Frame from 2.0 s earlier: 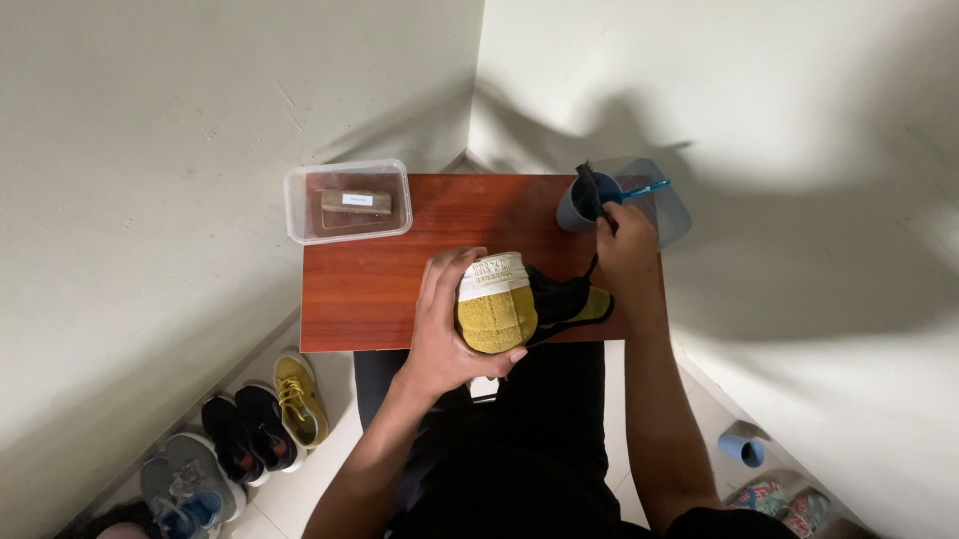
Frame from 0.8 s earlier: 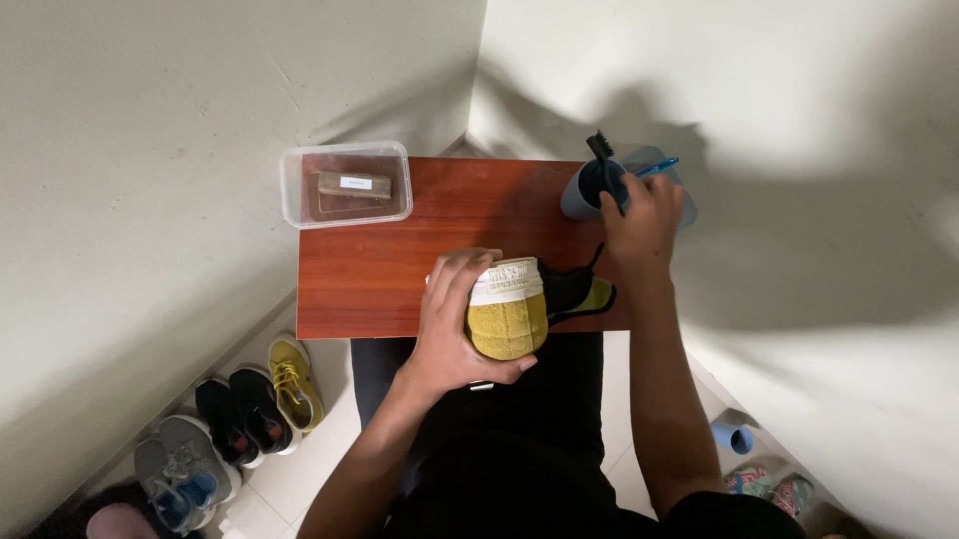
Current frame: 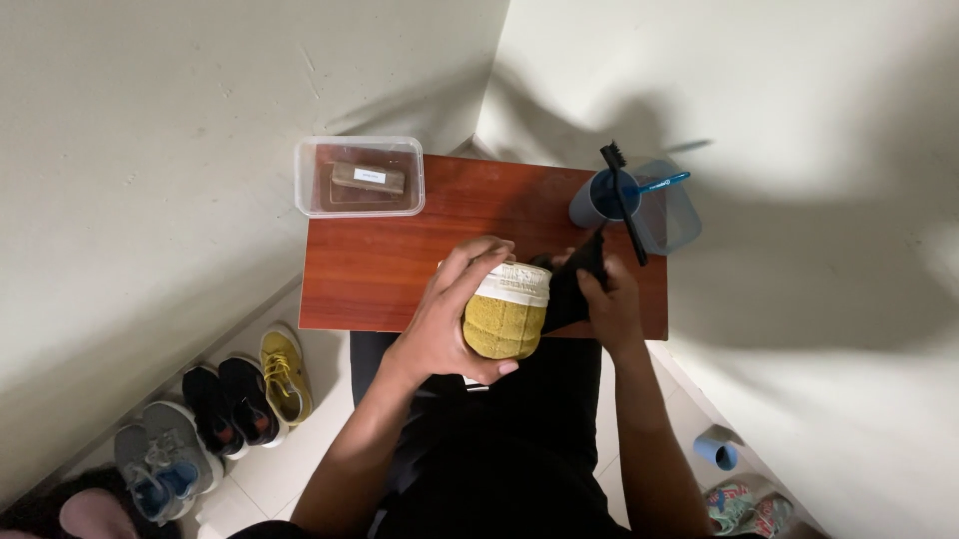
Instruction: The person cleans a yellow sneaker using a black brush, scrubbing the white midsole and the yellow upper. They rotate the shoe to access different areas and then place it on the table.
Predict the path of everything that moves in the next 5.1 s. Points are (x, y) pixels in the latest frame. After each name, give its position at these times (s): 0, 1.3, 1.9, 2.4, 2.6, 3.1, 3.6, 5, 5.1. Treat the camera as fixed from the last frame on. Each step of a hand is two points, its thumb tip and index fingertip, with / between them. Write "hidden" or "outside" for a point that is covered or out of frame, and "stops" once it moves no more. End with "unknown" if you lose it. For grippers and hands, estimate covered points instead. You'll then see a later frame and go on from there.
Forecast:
yellow sneaker with white sole: (505, 311) (507, 328) (482, 299) (510, 322) (507, 321) (498, 291) (529, 280) (503, 283) (502, 282)
black and yellow cloth: (574, 284) (529, 305) (562, 297) (537, 287) (544, 301) (567, 280) stops
left hand: (518, 370)/(506, 252) (502, 384)/(530, 266) (484, 359)/(484, 233) (517, 379)/(519, 257) (515, 382)/(520, 262) (520, 345)/(480, 231) (514, 316)/(494, 254) (535, 353)/(502, 244) (537, 348)/(503, 246)
right hand: (567, 259)/(570, 267) (556, 302)/(539, 300) (596, 290)/(583, 273) (551, 279)/(543, 268) (563, 296)/(550, 291) (575, 279)/(570, 263) (530, 334)/(566, 248) (625, 225)/(643, 203) (620, 223)/(633, 207)

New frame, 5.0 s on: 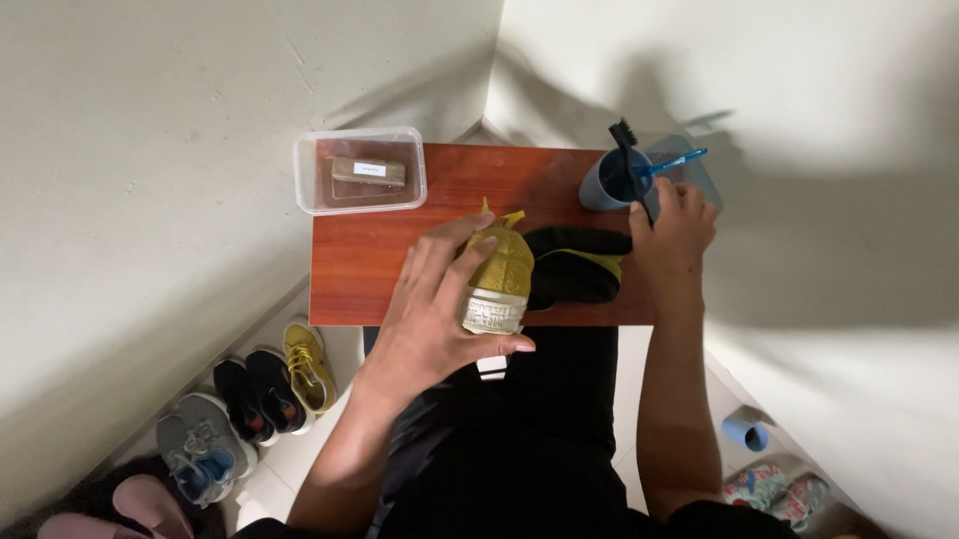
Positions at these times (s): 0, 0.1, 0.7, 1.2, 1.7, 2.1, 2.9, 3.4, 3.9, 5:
yellow sneaker with white sole: (499, 279) (498, 278) (489, 260) (494, 279) (486, 292) (489, 317) (484, 323) (492, 340) (473, 355) (488, 371)
black brush: (635, 181) (634, 180) (608, 240) (554, 310) (555, 315) (556, 333) (552, 342) (561, 350) (553, 336) (563, 358)
left hand: (535, 350)/(496, 239) (537, 345)/(498, 240) (536, 321)/(487, 222) (543, 343)/(513, 256) (536, 349)/(503, 276) (537, 380)/(505, 298) (536, 388)/(504, 301) (540, 405)/(512, 313) (528, 418)/(491, 327) (546, 422)/(508, 351)
right hand: (637, 206)/(656, 181) (632, 204)/(646, 186) (634, 244)/(597, 251) (583, 300)/(562, 291) (586, 309)/(567, 293) (588, 323)/(569, 311) (577, 332)/(556, 315) (581, 339)/(569, 330) (560, 327)/(562, 325) (566, 344)/(573, 341)

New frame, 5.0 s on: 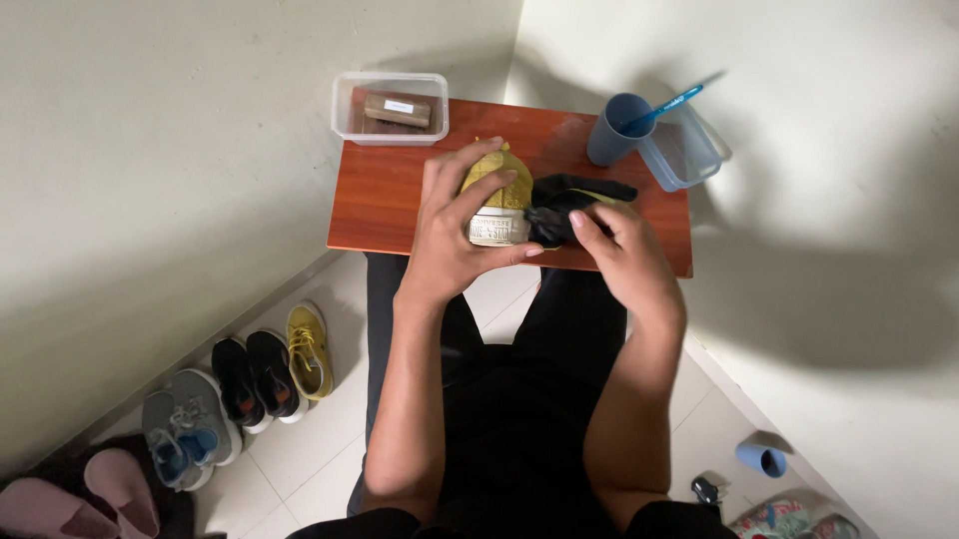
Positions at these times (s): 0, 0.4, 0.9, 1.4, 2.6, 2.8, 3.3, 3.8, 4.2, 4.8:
black brush: (569, 226) (552, 231) (559, 236) (556, 237) (556, 231) (561, 236) (560, 235) (548, 241) (557, 237) (569, 231)
left hand: (552, 256)/(520, 176) (544, 256)/(510, 176) (533, 258)/(491, 164) (540, 264)/(504, 166) (554, 274)/(528, 187) (544, 270)/(514, 184) (540, 254)/(502, 172) (549, 260)/(513, 175) stops
right hand: (573, 216)/(579, 230) (559, 226)/(562, 235) (565, 233)/(574, 244) (562, 235)/(564, 244) (563, 220)/(565, 232) (569, 234)/(574, 242) (566, 230)/(565, 238) (553, 234)/(552, 241) (561, 231)/(555, 240) (571, 231)/(569, 231)

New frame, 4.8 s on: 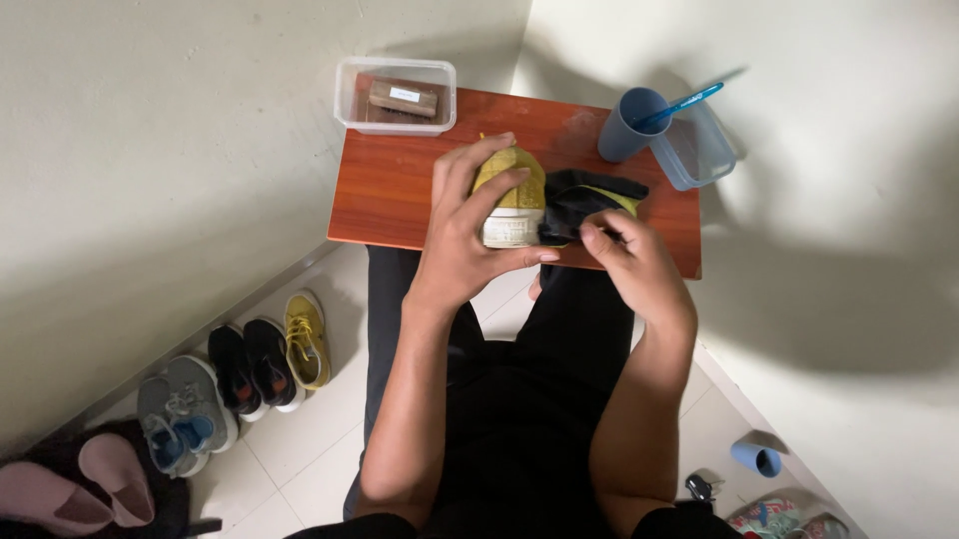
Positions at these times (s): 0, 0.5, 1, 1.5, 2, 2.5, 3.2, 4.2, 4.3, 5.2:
black brush: (580, 231) (593, 228) (595, 229) (574, 235) (573, 231) (574, 225) (563, 231) (567, 221) (569, 223) (561, 236)
left hand: (568, 261)/(532, 175) (579, 253)/(543, 172) (581, 256)/(549, 180) (568, 259)/(533, 181) (567, 263)/(535, 183) (563, 259)/(528, 172) (554, 250)/(508, 162) (569, 267)/(528, 173) (566, 269)/(529, 176) (558, 261)/(513, 172)
right hand: (582, 230)/(579, 230) (604, 225)/(595, 230) (607, 226)/(600, 235) (578, 228)/(578, 233) (580, 223)/(582, 231) (578, 219)/(581, 227) (567, 230)/(565, 238) (575, 216)/(570, 232) (574, 219)/(570, 234) (564, 229)/(564, 246)

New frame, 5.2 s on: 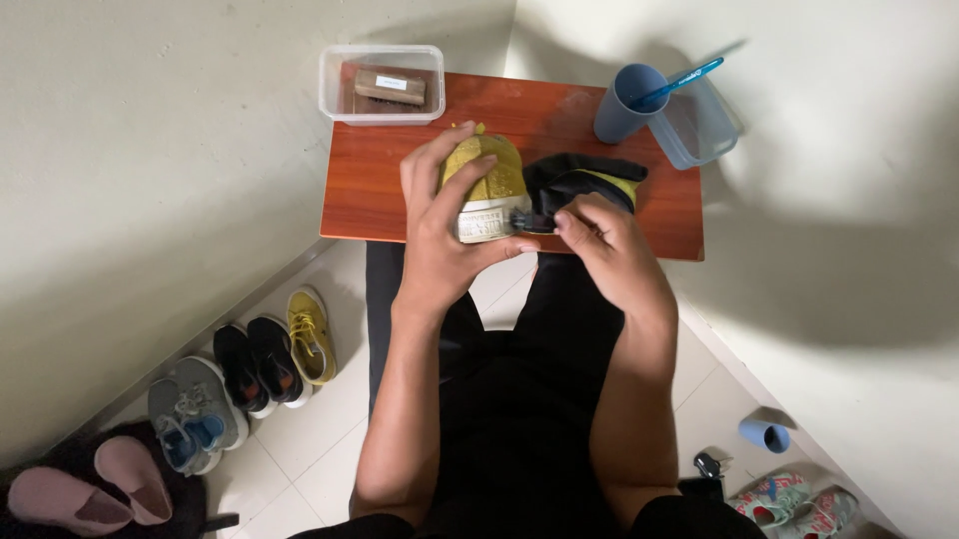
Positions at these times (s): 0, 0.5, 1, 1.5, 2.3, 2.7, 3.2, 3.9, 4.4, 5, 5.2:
yellow sneaker with white sole: (489, 189) (495, 188) (494, 191) (487, 190) (500, 201) (497, 197) (509, 198) (488, 188) (495, 193) (489, 196) (484, 196)
left hand: (550, 250)/(499, 160) (554, 257)/(507, 161) (551, 262)/(505, 164) (549, 258)/(500, 162) (555, 276)/(521, 176) (553, 270)/(516, 173) (564, 271)/(533, 176) (548, 256)/(503, 161) (552, 261)/(512, 168) (540, 274)/(501, 169) (536, 273)/(496, 168)
right hand: (557, 216)/(558, 233) (562, 218)/(568, 234) (560, 222)/(564, 238) (565, 208)/(561, 227) (570, 213)/(569, 226) (573, 213)/(573, 224) (571, 212)/(570, 223) (567, 219)/(568, 232) (569, 230)/(572, 244) (548, 235)/(555, 246) (558, 230)/(560, 241)

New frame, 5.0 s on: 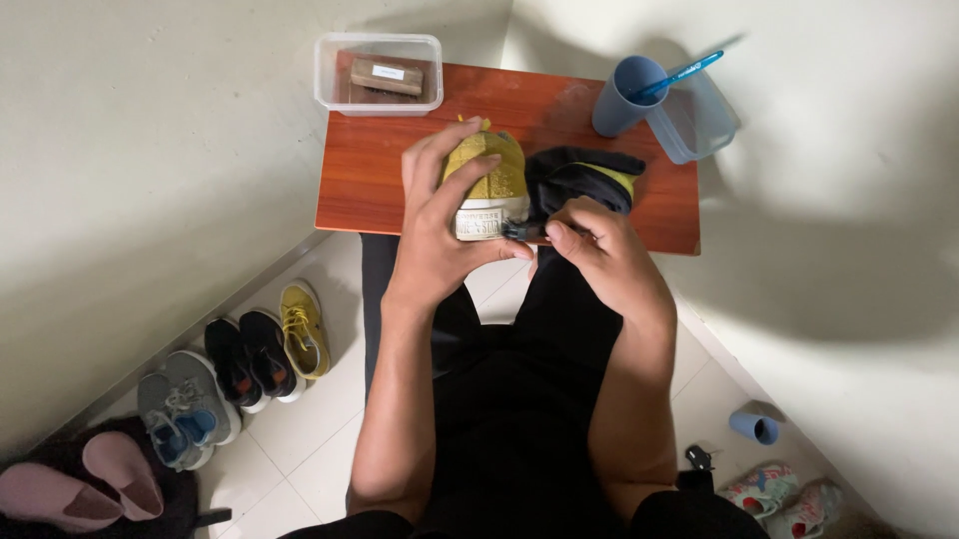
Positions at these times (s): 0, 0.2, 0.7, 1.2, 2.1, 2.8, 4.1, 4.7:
yellow sneaker with white sole: (490, 186) (484, 185) (496, 188) (490, 184) (493, 186) (495, 186) (509, 136) (522, 64)
black brush: (547, 231) (555, 223) (570, 221) (564, 212) (563, 217) (560, 211) (611, 168) (652, 96)
left hand: (541, 265)/(502, 158) (537, 263)/(497, 157) (549, 267)/(515, 163) (545, 261)/(505, 157) (546, 265)/(516, 164) (553, 259)/(513, 162) (559, 202)/(528, 112) (568, 116)/(532, 44)
right hand: (547, 227)/(554, 238) (557, 222)/(559, 233) (576, 221)/(578, 230) (566, 211)/(567, 223) (568, 209)/(574, 221) (564, 205)/(559, 218) (618, 174)/(623, 166) (683, 114)/(654, 102)

